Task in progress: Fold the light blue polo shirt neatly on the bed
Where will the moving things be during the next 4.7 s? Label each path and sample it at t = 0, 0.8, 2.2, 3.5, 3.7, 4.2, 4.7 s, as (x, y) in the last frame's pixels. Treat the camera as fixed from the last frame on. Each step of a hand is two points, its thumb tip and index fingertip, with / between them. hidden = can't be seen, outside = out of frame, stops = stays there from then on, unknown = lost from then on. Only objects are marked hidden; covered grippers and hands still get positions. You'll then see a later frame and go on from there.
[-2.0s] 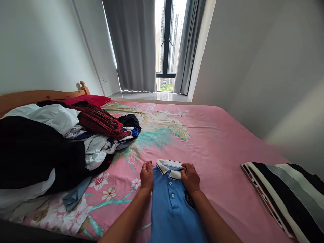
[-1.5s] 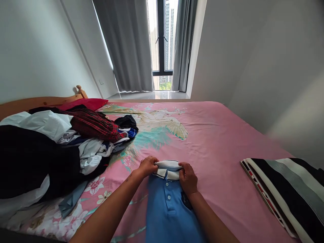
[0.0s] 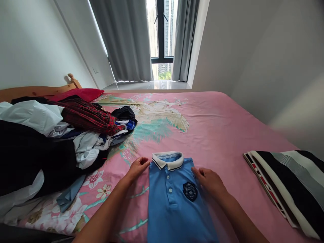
light blue polo shirt: (175, 198) (177, 207) (176, 207) (181, 225) outside (191, 220) (179, 203)
left hand: (151, 163)/(150, 162) outside/(149, 239) outside outside unknown
right hand: (193, 168)/(200, 179) (208, 242)/outside (208, 233)/(207, 240) outside outside (274, 240)/(277, 235) (212, 237)/(210, 222)

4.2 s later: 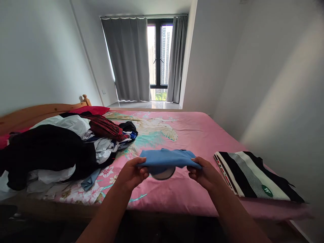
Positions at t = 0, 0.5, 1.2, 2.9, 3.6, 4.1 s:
light blue polo shirt: (167, 160) (168, 181) (168, 186) stops
left hand: (146, 160)/(140, 162) (156, 198)/(151, 201) (150, 177)/(149, 183) (154, 168)/(151, 174) (156, 168)/(151, 173) (156, 171)/(151, 174)
right hand: (191, 161)/(194, 162) (186, 198)/(186, 193) (187, 177)/(187, 182) (181, 169)/(184, 174) stops

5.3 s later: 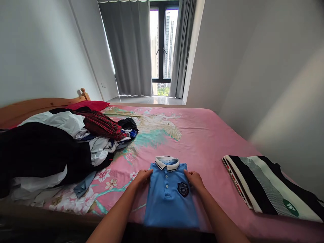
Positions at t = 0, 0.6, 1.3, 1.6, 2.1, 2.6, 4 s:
left hand: (155, 167)/(149, 175) (153, 170)/(149, 177) (150, 177)/(147, 182) (154, 181)/(151, 185) (157, 194)/(155, 198) (150, 210)/(145, 219) (158, 160)/(159, 161)
right hand: (184, 170)/(187, 177) (185, 171)/(187, 177) (188, 177)/(188, 185) (187, 179)/(188, 187) (188, 183)/(188, 190) (193, 206)/(196, 215) (179, 161)/(176, 160)

